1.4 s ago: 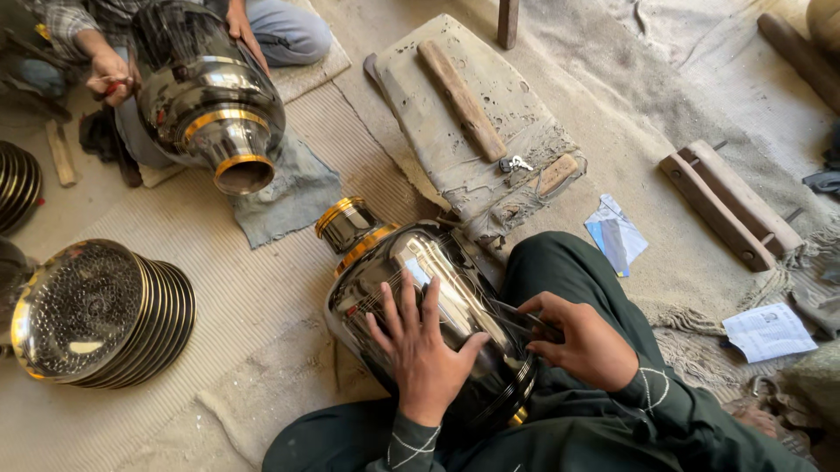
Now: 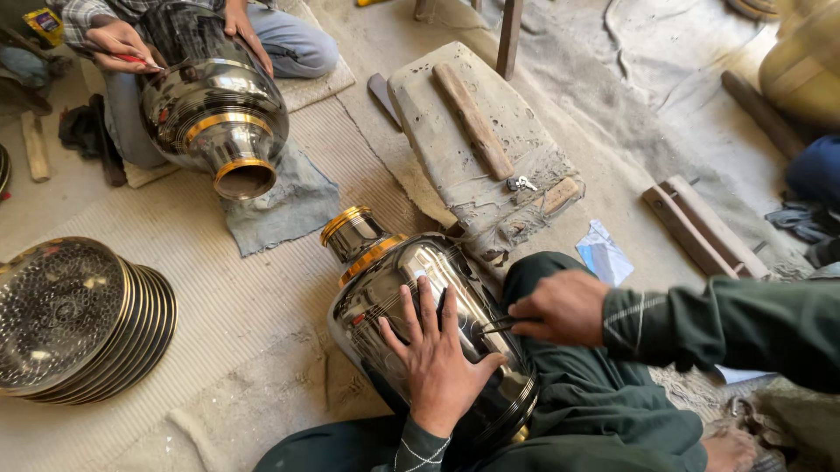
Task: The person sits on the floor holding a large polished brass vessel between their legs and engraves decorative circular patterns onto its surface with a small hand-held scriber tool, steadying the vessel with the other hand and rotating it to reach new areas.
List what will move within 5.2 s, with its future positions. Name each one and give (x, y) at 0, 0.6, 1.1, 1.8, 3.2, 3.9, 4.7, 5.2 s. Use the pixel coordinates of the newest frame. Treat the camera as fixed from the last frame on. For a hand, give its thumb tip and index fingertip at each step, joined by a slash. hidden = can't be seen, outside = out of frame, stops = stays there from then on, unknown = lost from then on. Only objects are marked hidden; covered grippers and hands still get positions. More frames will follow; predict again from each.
small dark metal two-pronged scriber: (507, 324) (490, 346) (504, 340) (521, 333) (514, 324) (500, 329) (516, 340) (525, 347)
left hand: (505, 356)/(444, 286) (494, 360)/(449, 282) (503, 359)/(445, 289) (331, 292)/(331, 286) (500, 334)/(440, 280) (506, 361)/(453, 284) (503, 362)/(456, 284) (317, 307)/(326, 292)
right hand: (515, 331)/(514, 318) (499, 362)/(505, 358) (492, 320)/(499, 307) (524, 356)/(515, 323) (524, 339)/(503, 317) (518, 333)/(505, 315) (522, 339)/(498, 331) (519, 367)/(508, 320)

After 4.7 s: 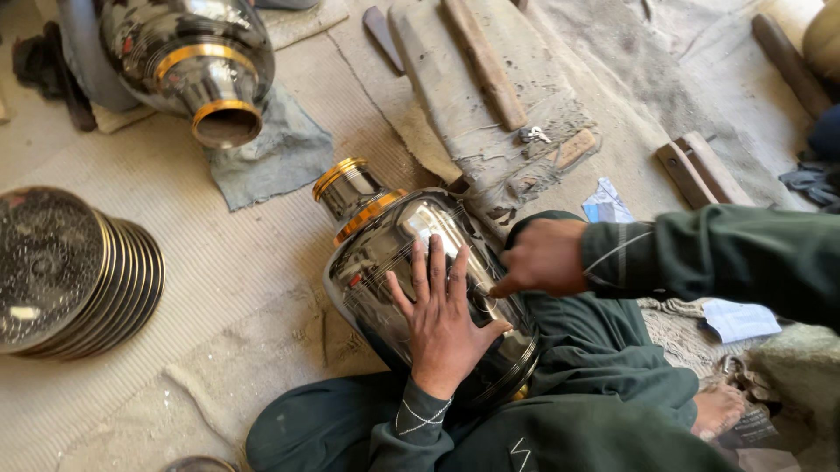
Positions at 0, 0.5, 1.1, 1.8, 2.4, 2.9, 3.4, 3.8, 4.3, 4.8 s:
small dark metal two-pronged scriber: (521, 301) (530, 308) (529, 294) (531, 300) (514, 302) (501, 303) (491, 292) (528, 298) (523, 297) (541, 306)
left hand: (508, 323)/(462, 243) (311, 265)/(320, 248) (399, 276)/(340, 248) (495, 303)/(443, 243) (510, 326)/(456, 245) (512, 326)/(462, 243) (513, 324)/(462, 244) (388, 275)/(349, 246) (335, 243)/(333, 239) (498, 310)/(452, 239)
right hand: (527, 300)/(501, 292) (523, 328)/(514, 281) (529, 311)/(514, 284) (533, 314)/(524, 291) (505, 292)/(499, 286) (509, 306)/(510, 304) (524, 298)/(509, 288) (518, 314)/(507, 265) (526, 315)/(518, 278) (533, 323)/(518, 287)

